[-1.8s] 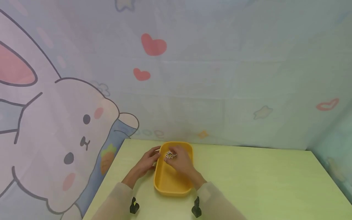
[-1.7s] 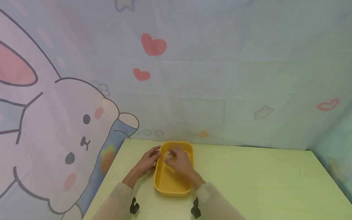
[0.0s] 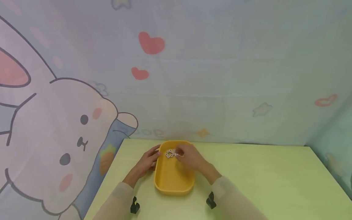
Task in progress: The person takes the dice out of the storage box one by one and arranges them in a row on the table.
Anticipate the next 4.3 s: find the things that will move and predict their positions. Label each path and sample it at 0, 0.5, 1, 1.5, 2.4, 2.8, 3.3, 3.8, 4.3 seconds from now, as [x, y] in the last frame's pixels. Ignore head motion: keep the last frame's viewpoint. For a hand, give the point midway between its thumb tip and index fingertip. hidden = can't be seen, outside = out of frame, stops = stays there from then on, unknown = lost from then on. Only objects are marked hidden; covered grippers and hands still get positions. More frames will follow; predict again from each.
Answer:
small white die: [177, 155] [199, 153] [204, 165] stops
right hand: [175, 153] [195, 151] [202, 161] [200, 165] [199, 163] [188, 147] [174, 150] [174, 154] [174, 154]

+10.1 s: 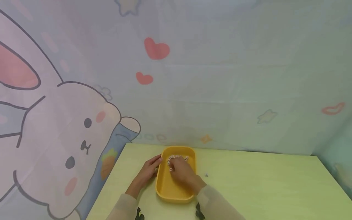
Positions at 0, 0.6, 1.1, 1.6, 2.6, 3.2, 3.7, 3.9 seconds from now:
small white die: hidden [188, 157] [212, 165] [210, 171] [210, 174] [210, 174] [211, 172] hidden
right hand: [170, 166] [185, 155] [208, 162] [206, 168] [204, 171] [204, 170] [204, 166] unknown

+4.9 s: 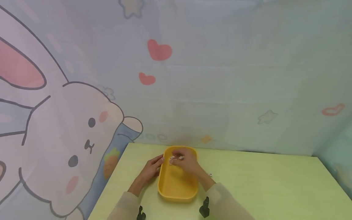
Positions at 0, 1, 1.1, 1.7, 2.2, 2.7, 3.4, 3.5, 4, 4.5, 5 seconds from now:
small white die: hidden hidden hidden [170, 166] [170, 173] [172, 172] [209, 165] [212, 167] [215, 177] stops
right hand: [171, 154] [170, 162] [169, 162] [170, 165] [170, 168] [173, 168] [205, 162] [208, 164] [212, 173] [210, 171] [210, 170]

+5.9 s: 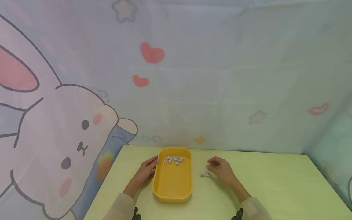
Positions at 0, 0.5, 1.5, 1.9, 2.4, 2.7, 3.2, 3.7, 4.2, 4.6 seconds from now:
right hand: [204, 161] [187, 149] [174, 155] [175, 159] [175, 160] [176, 162] [176, 167] [176, 167] [174, 165] [173, 164]

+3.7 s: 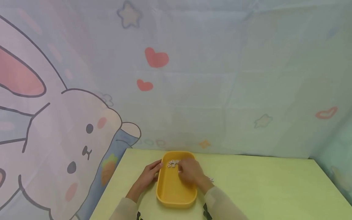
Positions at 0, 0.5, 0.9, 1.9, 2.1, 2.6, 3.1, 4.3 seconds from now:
small white die: hidden [179, 170] [179, 169] [214, 172] [217, 177] [215, 180] stops
right hand: [180, 168] [178, 166] [178, 165] [209, 168] [212, 173] [211, 176] stops

